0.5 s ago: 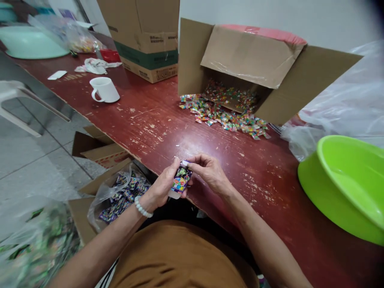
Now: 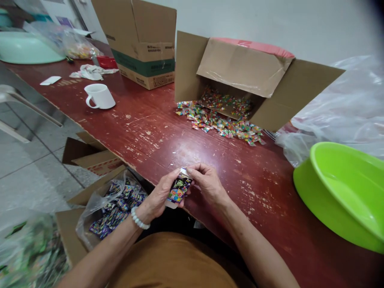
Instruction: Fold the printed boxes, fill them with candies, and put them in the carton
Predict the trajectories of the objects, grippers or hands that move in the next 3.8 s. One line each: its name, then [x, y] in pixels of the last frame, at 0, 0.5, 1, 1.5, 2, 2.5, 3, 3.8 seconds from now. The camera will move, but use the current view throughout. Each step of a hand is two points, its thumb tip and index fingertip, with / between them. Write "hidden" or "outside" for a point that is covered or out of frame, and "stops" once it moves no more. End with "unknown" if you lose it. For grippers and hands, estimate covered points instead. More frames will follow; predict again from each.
small purple printed candy box: [179, 189] [179, 186] [180, 190] [176, 198] [175, 215] [177, 217] [174, 216] [179, 214]
left hand: [183, 169]/[190, 181] [180, 166]/[188, 177] [183, 170]/[191, 181] [179, 172]/[190, 185] [180, 186]/[190, 196] [179, 186]/[190, 210] [173, 182]/[187, 206] [177, 180]/[194, 205]
right hand: [186, 169]/[187, 173] [186, 167]/[185, 169] [184, 173]/[185, 175] [182, 181]/[179, 182] [183, 198]/[184, 196] [182, 197]/[189, 197] [185, 203]/[187, 190] [194, 200]/[195, 193]

